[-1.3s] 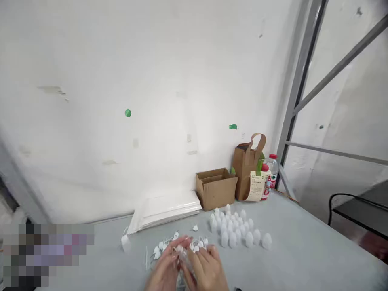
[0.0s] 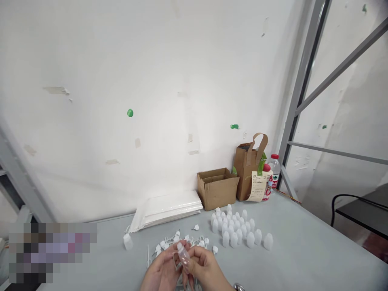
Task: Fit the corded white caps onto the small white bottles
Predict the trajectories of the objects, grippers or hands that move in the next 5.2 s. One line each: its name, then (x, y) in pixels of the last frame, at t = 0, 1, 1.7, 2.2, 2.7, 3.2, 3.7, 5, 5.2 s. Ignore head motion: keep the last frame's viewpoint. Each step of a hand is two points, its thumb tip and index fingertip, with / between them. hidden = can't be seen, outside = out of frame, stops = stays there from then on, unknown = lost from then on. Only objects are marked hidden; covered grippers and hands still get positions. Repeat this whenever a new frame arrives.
small translucent white bottle: (183, 255) (186, 254) (183, 255) (185, 258) (183, 257) (185, 253) (189, 253) (190, 249) (190, 248)
left hand: (177, 248)/(183, 242) (180, 252)/(185, 243) (179, 250)/(188, 243) (182, 251)/(188, 249) (182, 253)/(189, 246) (175, 251)/(188, 242) (183, 250)/(184, 240) (165, 248)/(162, 253) (171, 242)/(164, 247)
right hand: (185, 258)/(185, 265) (181, 260)/(185, 260) (178, 265)/(185, 259) (179, 267)/(187, 262) (176, 277)/(184, 260) (183, 267)/(187, 258) (186, 261)/(192, 253) (188, 254)/(187, 250) (188, 253)/(187, 247)

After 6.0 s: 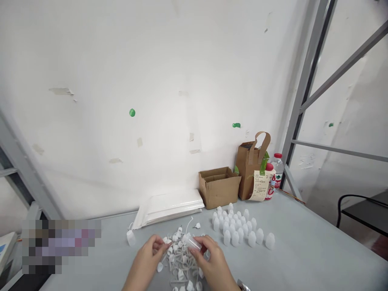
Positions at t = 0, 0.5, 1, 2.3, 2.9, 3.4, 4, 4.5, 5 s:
small translucent white bottle: (193, 243) (193, 243) (190, 250) (190, 252) (189, 250) (189, 248) (189, 252) (187, 255) (189, 258)
left hand: (170, 240)/(165, 246) (164, 244)/(156, 256) (164, 249)/(158, 264) (183, 243)/(189, 240) (179, 242)/(183, 237) (181, 251)/(183, 230) (179, 241)/(177, 239) (180, 243)/(180, 244) (182, 246)/(183, 246)
right hand: (190, 249)/(189, 246) (190, 248)/(189, 245) (188, 255)/(187, 253) (189, 249)/(189, 257) (188, 248)/(191, 257) (187, 251)/(187, 254) (190, 260)/(188, 255) (190, 248)/(186, 266) (193, 242)/(188, 267)

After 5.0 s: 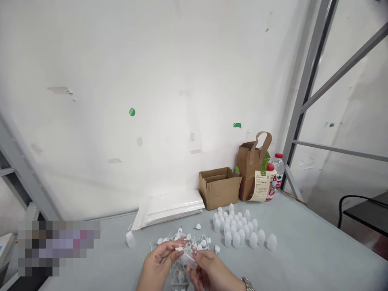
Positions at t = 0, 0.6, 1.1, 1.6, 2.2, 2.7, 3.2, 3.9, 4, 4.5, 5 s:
small translucent white bottle: (189, 260) (189, 257) (194, 244) (189, 256) (190, 256) (191, 255) (192, 255) (190, 255) (190, 257) (192, 252) (183, 251)
white cap with cord: (180, 250) (180, 246) (185, 240) (179, 251) (180, 250) (181, 249) (181, 248) (181, 249) (181, 251) (182, 245) (174, 245)
left hand: (182, 248)/(183, 248) (180, 243)/(184, 245) (179, 248)/(181, 252) (169, 237)/(170, 227) (173, 239)/(174, 229) (173, 240)/(173, 234) (173, 240)/(173, 236) (175, 239)/(175, 238) (176, 240)/(176, 239) (172, 236)/(178, 235) (170, 238)/(171, 239)
right hand: (194, 244)/(189, 269) (192, 251)/(188, 269) (194, 247)/(193, 248) (191, 264)/(189, 255) (190, 263)/(190, 255) (191, 263)/(191, 258) (191, 262)/(192, 257) (191, 262)/(191, 258) (191, 262)/(191, 257) (190, 256)/(191, 264) (190, 255)/(189, 247)

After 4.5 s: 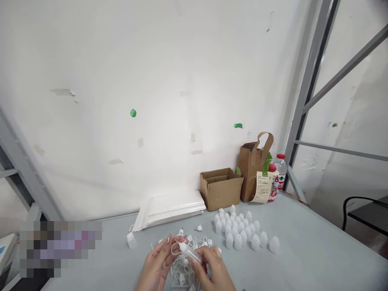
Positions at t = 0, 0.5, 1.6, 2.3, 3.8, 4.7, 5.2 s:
small translucent white bottle: (193, 254) (184, 253) (123, 250) stops
small translucent white bottle: hidden (219, 227) (218, 227) (219, 227) (199, 253) hidden hidden
white cap with cord: (183, 247) (175, 247) hidden (120, 243) stops
left hand: (173, 237)/(179, 237) (171, 239)/(172, 240) (124, 232)/(122, 239) (118, 228)/(115, 230) (168, 243)/(169, 243) (173, 255)/(177, 255) (174, 247)/(177, 244)
right hand: (191, 258)/(192, 266) (192, 257)/(190, 249) (221, 219)/(221, 222) (221, 218)/(220, 221) (198, 255)/(196, 255) (182, 285)/(176, 276) (189, 275)/(183, 259)

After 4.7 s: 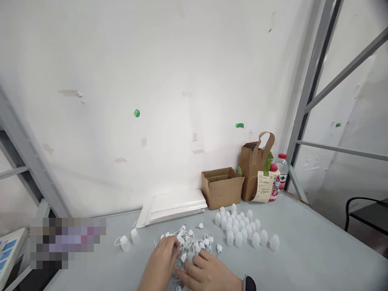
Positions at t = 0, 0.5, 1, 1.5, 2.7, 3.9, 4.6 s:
small translucent white bottle: hidden hidden (201, 243) (199, 249) (190, 255) (191, 254) (188, 255)
thin white cord: hidden hidden (175, 235) (171, 234) (174, 240) (174, 246) (177, 248)
left hand: (174, 251)/(179, 251) (175, 243)/(179, 241) (174, 234)/(174, 233) (171, 231)/(169, 230) (185, 238)/(186, 242) (185, 246)/(191, 240) (182, 246)/(191, 244)
right hand: (183, 279)/(178, 271) (190, 269)/(185, 254) (195, 246)/(193, 240) (195, 253)/(190, 241) (188, 265)/(186, 263) (187, 261)/(186, 255) (188, 262)/(184, 272)

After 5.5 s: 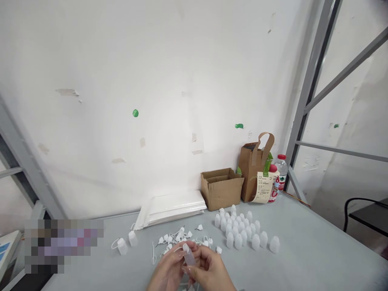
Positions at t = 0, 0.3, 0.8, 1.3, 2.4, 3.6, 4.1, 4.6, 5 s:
small translucent white bottle: (189, 256) (189, 260) (186, 256) (187, 256) (190, 257) (194, 243) (190, 251) stops
thin white cord: (178, 249) (175, 251) (185, 229) (191, 235) (197, 242) (200, 228) (193, 235) (190, 226) (193, 228)
small white cap: hidden hidden hidden hidden hidden hidden (164, 238) (180, 242) (182, 244)
left hand: (185, 250)/(193, 245) (187, 250)/(193, 246) (183, 249)/(190, 237) (182, 249)/(191, 240) (184, 249)/(195, 238) (159, 239)/(162, 231) (163, 239)/(164, 240) (181, 244)/(180, 243) (183, 245)/(182, 244)
right hand: (183, 269)/(185, 260) (183, 270)/(187, 265) (185, 265)/(185, 260) (184, 270)/(185, 260) (188, 267)/(192, 261) (192, 253)/(196, 252) (189, 260)/(192, 260) (191, 251)/(190, 250) (190, 255)/(190, 251)

